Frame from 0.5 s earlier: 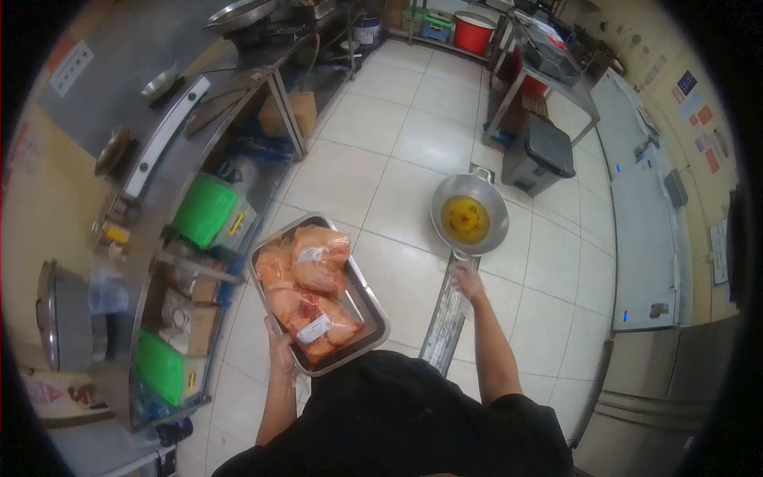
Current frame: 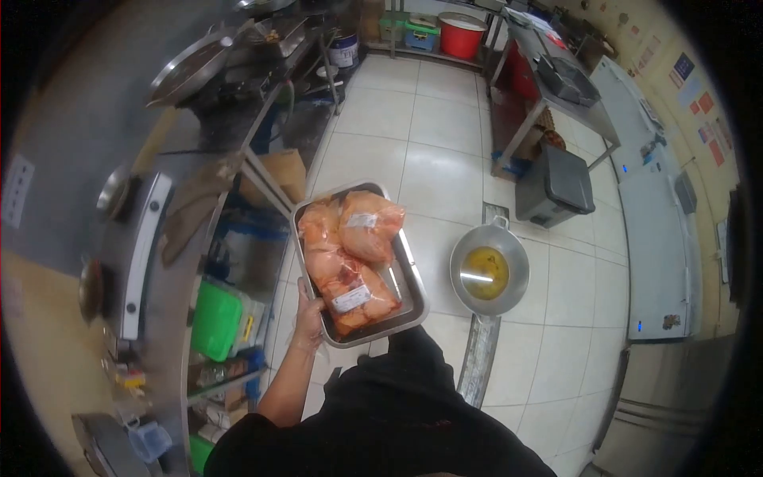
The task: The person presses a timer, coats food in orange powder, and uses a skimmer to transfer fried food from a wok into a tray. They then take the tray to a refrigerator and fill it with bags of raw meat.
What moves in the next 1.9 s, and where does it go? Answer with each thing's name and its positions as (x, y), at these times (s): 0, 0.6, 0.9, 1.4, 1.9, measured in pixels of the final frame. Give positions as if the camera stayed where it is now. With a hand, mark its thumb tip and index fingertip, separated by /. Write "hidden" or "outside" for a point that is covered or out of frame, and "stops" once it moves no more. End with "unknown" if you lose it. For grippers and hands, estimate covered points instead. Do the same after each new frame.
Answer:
steel tray with bags of raw meat: (359, 264) (379, 84) (377, 45) (394, 14) outside
left hand: (329, 294)/(315, 266) (360, 94)/(349, 89) (364, 49)/(353, 55) (384, 14)/(371, 18) outside/(376, 2)
right hand: (452, 405)/(450, 406) (479, 140)/(482, 145) (453, 135)/(451, 142) (455, 90)/(453, 94) (465, 37)/(465, 40)

